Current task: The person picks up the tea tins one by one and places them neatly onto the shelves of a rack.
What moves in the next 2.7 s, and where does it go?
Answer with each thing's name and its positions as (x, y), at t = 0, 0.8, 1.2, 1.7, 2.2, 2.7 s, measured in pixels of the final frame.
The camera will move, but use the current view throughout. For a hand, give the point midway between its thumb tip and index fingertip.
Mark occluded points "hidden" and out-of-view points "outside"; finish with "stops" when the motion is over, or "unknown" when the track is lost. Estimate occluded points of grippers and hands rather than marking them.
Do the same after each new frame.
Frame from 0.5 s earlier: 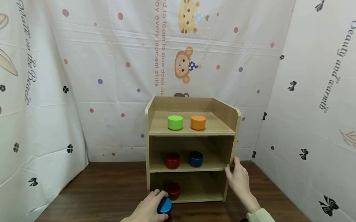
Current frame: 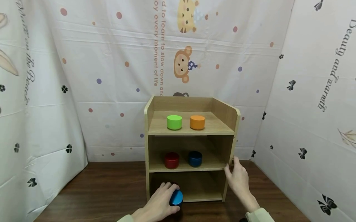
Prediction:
blue round tea tin: (176, 199) (186, 188) (190, 185) (193, 187) stops
left hand: (181, 202) (191, 191) (194, 189) (198, 190) stops

